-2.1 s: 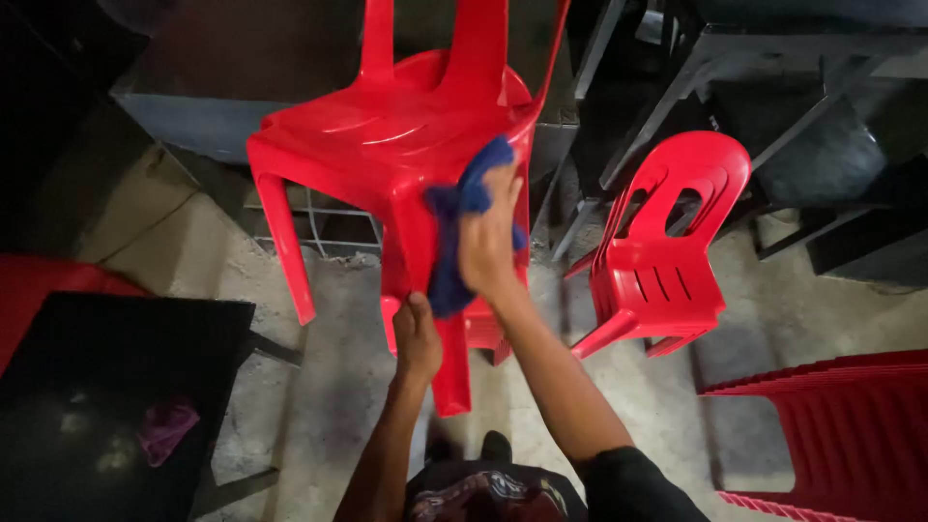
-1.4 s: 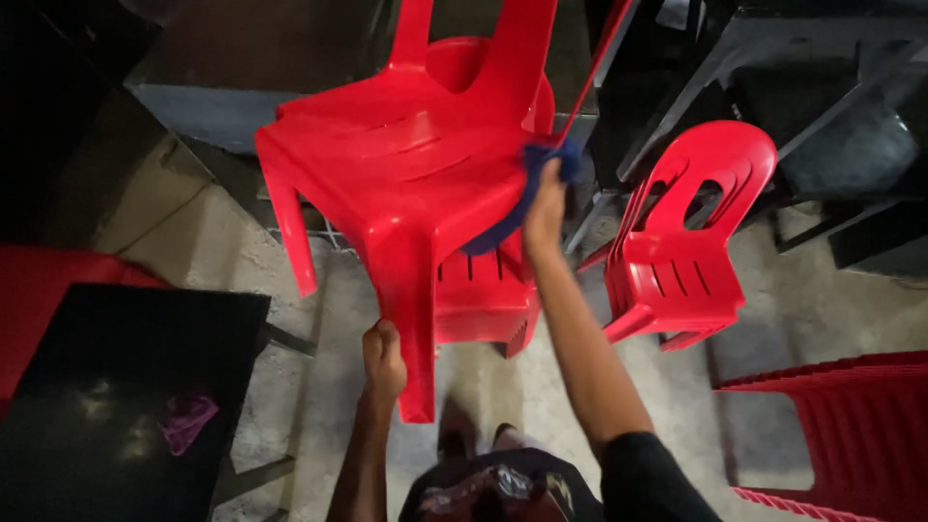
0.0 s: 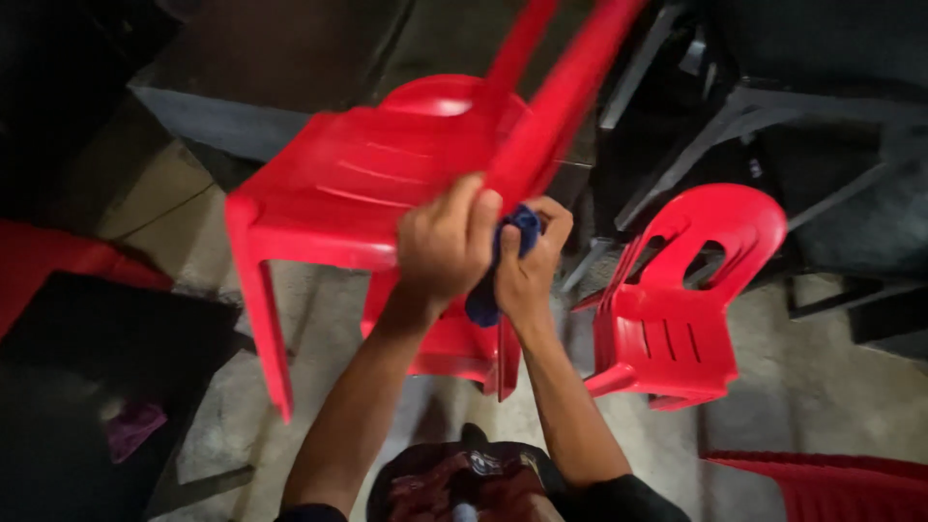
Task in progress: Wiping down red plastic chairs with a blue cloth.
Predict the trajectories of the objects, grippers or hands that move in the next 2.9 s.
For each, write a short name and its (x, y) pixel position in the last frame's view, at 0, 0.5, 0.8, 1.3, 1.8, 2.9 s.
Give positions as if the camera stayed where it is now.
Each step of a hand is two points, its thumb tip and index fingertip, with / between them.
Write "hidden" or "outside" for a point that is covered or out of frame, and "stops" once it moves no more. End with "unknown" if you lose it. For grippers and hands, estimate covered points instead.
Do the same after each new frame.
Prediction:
red plastic chair: (394, 174) (417, 171) (414, 169) (423, 161) (406, 148) (412, 146)
blue cloth: (508, 249) (520, 205) (649, 31) outside (602, 39) (533, 199)
left hand: (494, 204)/(487, 175) (499, 217)/(486, 193) (484, 200)/(477, 207) (474, 202)/(466, 217) (464, 182)/(454, 195) (537, 110)/(516, 105)
right hand: (517, 226)/(531, 213) (493, 244)/(517, 184) outside (613, 46)/outside (652, 27)/outside (542, 201)/(539, 170)

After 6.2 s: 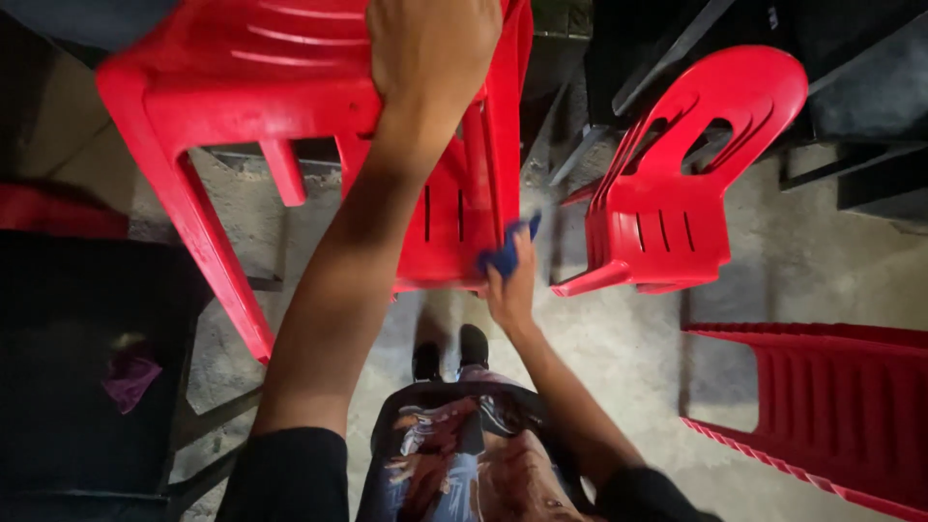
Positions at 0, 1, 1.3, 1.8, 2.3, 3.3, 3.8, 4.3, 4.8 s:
red plastic chair: (312, 51) (389, 139) (372, 171) (470, 142) (461, 93) outside outside (392, 15) (431, 42)
blue cloth: (508, 249) (455, 302) (443, 380) (443, 343) (420, 304) (396, 50) (384, 69) outside (518, 225)
left hand: outside/(457, 5) (288, 184)/(304, 202) (69, 374)/(176, 346) outside outside (383, 117)/(377, 88) (350, 123)/(341, 102) (345, 121)/(353, 124) (337, 128)/(346, 129)
right hand: (500, 264)/(521, 228) (441, 306)/(443, 299) (428, 384)/(433, 356) (436, 343)/(439, 309) (413, 312)/(432, 260) (387, 90)/(425, 34) (348, 139)/(407, 54) outside (512, 254)/(541, 210)

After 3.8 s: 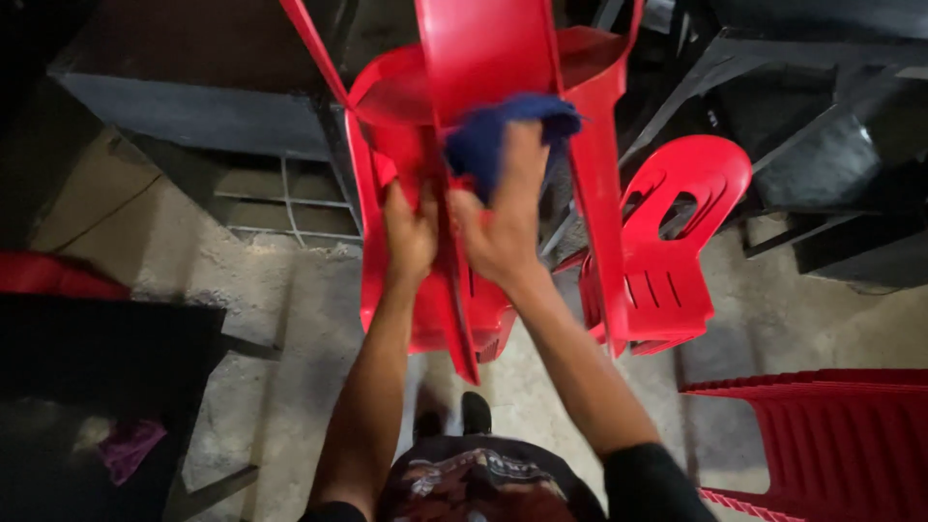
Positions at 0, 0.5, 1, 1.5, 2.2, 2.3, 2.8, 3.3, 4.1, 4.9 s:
red plastic chair: (478, 80) (478, 102) (509, 122) (473, 143) (457, 170) (461, 170) (461, 158) (478, 137) (462, 178) (489, 183)
blue cloth: (496, 138) (488, 34) (575, 268) (560, 281) (524, 219) (527, 205) (518, 196) (497, 113) (505, 194) (568, 310)
left hand: (429, 184)/(422, 167) (433, 180)/(435, 184) (428, 185)/(431, 187) (396, 195)/(404, 192) (391, 150)/(401, 151) (386, 170)/(366, 149) (584, 294)/(556, 238) (559, 272)/(533, 217) (548, 291)/(513, 237) (546, 285)/(526, 229)
right hand: (457, 190)/(516, 127) (508, 29)/(542, 27) (567, 295)/(598, 254) (565, 302)/(589, 261) (533, 228)/(558, 210) (537, 209)/(557, 190) (529, 230)/(539, 217) (505, 116)/(509, 105) (518, 200)/(511, 173) (566, 342)/(557, 286)

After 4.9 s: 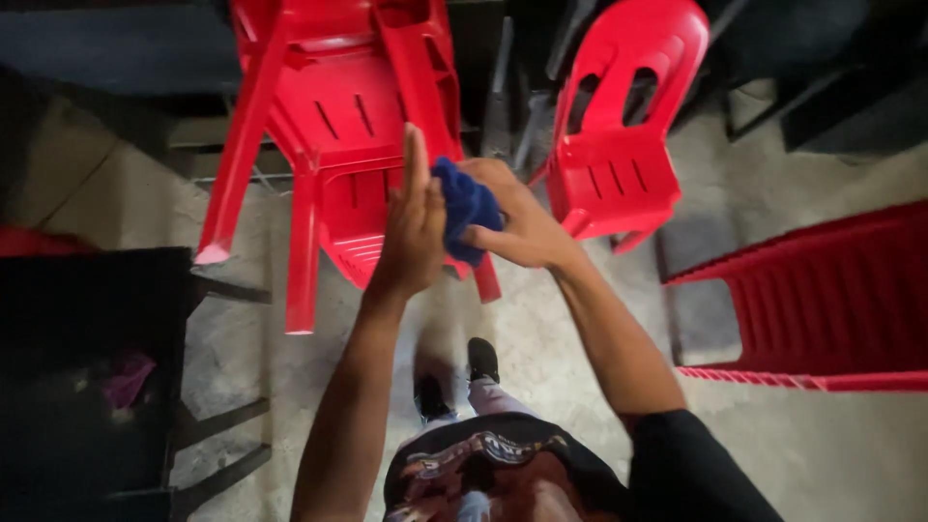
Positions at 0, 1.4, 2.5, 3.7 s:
red plastic chair: (355, 80) (320, 72) (292, 60) (286, 70)
blue cloth: (464, 207) (400, 65) outside (359, 84)
left hand: (433, 181)/(412, 131) (418, 193)/(397, 148) (463, 234)/(441, 190) (473, 248)/(452, 207)
right hand: (466, 239)/(451, 185) (395, 45)/(389, 47) (349, 7)/outside (375, 75)/(384, 67)

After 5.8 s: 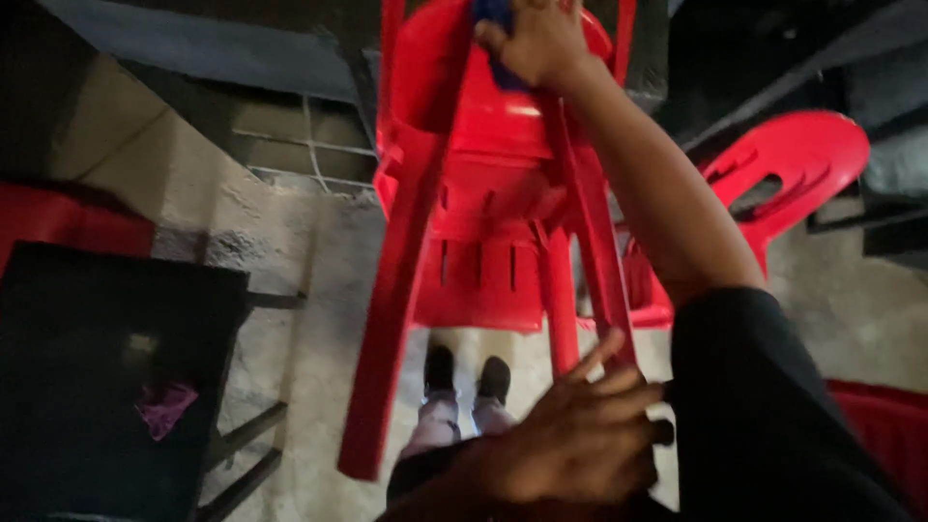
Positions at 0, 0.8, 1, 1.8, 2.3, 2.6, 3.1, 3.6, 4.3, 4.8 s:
red plastic chair: (493, 167) (511, 163) (509, 158) (512, 134) (483, 122) (466, 127) (501, 121) (469, 141) (464, 153) (469, 153)
blue cloth: hidden (574, 116) (596, 194) (627, 235) (583, 127) (614, 75) (618, 137) (582, 69) outside (626, 33)
left hand: (635, 472)/(645, 448) (662, 413)/(609, 307) (649, 409)/(608, 306) (624, 397)/(602, 312) (631, 369)/(609, 329) (764, 296)/(763, 264) (714, 167)/(683, 142) (648, 82)/(591, 83) (625, 127)/(589, 99) (624, 142)/(607, 100)

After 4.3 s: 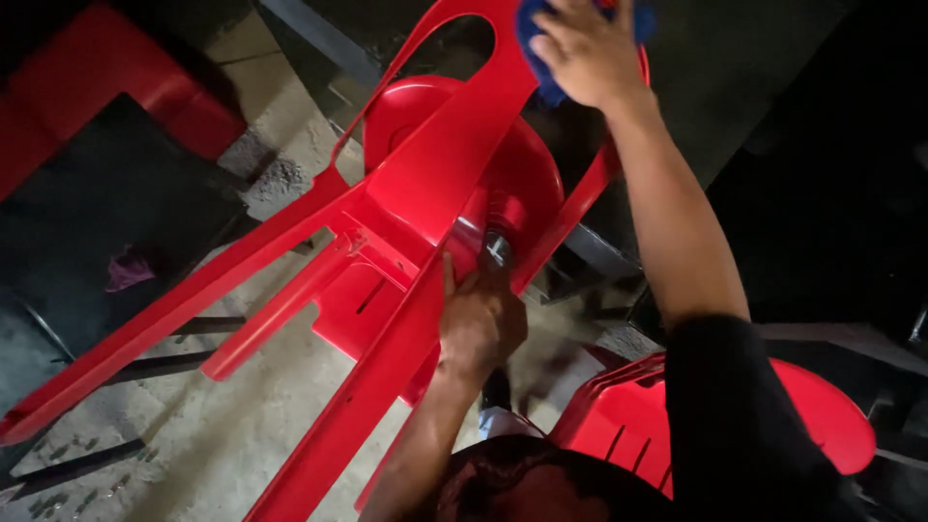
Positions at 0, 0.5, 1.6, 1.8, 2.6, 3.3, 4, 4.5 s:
red plastic chair: (413, 232) (420, 234) (469, 211) (469, 235) (464, 222) (452, 216) stops
blue cloth: (548, 43) (583, 226) (402, 440) (477, 388) (465, 383) (448, 361) (390, 460) (288, 423)
left hand: (518, 302)/(506, 259) (512, 314)/(520, 270) (392, 457)/(401, 442) (381, 458)/(398, 448) (355, 446)/(387, 461) (368, 437)/(389, 450) (364, 467)/(359, 457) (250, 405)/(292, 382)
right hand: (538, 47)/(537, 26) (566, 259)/(574, 242) (424, 415)/(424, 416) (478, 346)/(479, 335) (448, 364)/(449, 337) (449, 361)/(460, 348) (417, 429)/(416, 433) (295, 420)/(311, 386)

